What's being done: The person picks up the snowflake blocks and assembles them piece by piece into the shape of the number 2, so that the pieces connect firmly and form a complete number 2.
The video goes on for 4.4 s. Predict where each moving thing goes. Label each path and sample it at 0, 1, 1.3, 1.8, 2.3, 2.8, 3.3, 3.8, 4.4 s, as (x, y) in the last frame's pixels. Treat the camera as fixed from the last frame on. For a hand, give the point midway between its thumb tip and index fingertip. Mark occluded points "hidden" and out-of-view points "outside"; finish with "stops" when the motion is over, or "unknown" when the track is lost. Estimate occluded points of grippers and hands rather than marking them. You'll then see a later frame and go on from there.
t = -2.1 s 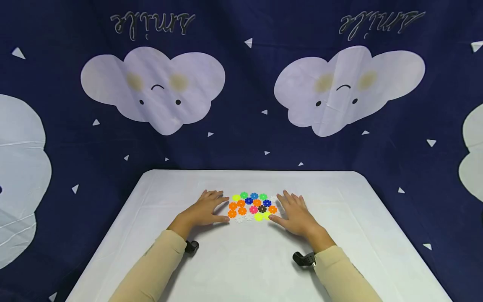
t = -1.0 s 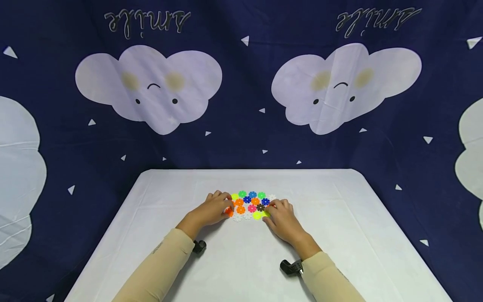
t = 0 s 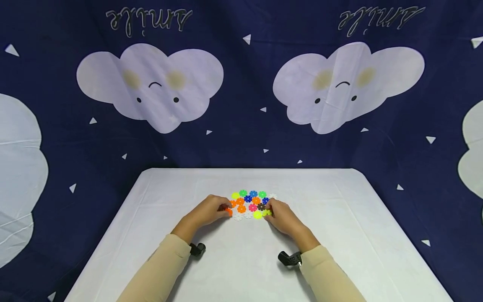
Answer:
orange snowflake block: (229, 211) (243, 211) (244, 213) (245, 216) (246, 218) stops
yellow snowflake block: (266, 212) (253, 214) (253, 215) (253, 217) (252, 219) stops
left hand: (232, 214) (243, 214) (245, 216) (246, 218) (247, 220) stops
right hand: (266, 214) (253, 213) stops

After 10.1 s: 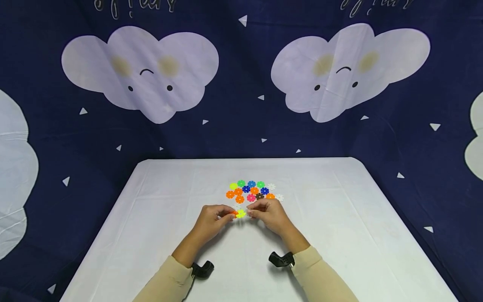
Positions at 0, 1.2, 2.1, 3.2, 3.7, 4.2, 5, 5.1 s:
pink snowflake block: (251, 198) (251, 198) (251, 198) (251, 199) (251, 202) (251, 203) (250, 208) (249, 208)
right hand: (248, 212) (248, 212) (243, 213) (249, 199) (249, 203) stops

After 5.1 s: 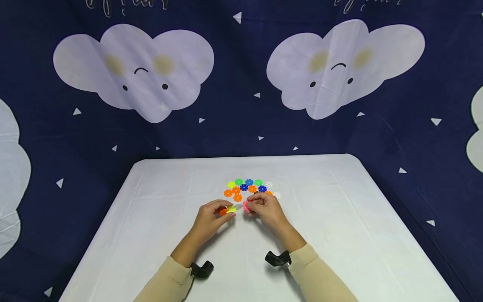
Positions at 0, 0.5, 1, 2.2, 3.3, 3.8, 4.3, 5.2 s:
dark brown snowflake block: (257, 194) (257, 194) (257, 194) (257, 194) (257, 194) (257, 194) (258, 195) (245, 204)
right hand: (247, 203) (245, 202) (241, 205) (239, 206) (262, 190) (258, 195) (256, 196) (246, 203)

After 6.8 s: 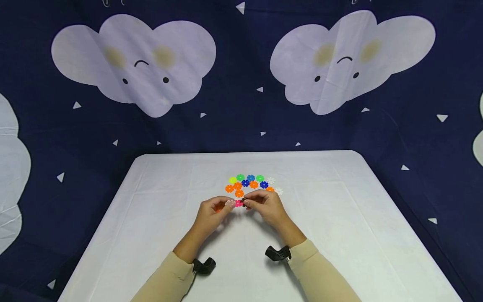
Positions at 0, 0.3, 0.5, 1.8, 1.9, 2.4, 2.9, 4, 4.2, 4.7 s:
yellow snowflake block: hidden hidden hidden (253, 204) (251, 204) (248, 204) (244, 205) stops

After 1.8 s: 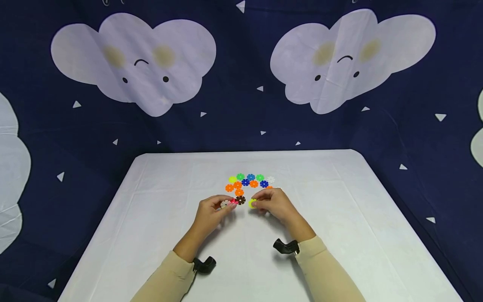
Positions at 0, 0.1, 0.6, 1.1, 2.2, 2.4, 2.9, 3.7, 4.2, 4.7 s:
orange snowflake block: hidden hidden hidden (224, 217) hidden hidden hidden (218, 209) (215, 207) (216, 206)
yellow snowflake block: (253, 203) (251, 203) (248, 203) (244, 204) (243, 207) stops
right hand: (252, 202) (251, 201) (248, 200) (244, 201) (243, 203) (242, 202) (243, 202) (246, 200) (244, 203) (243, 204)

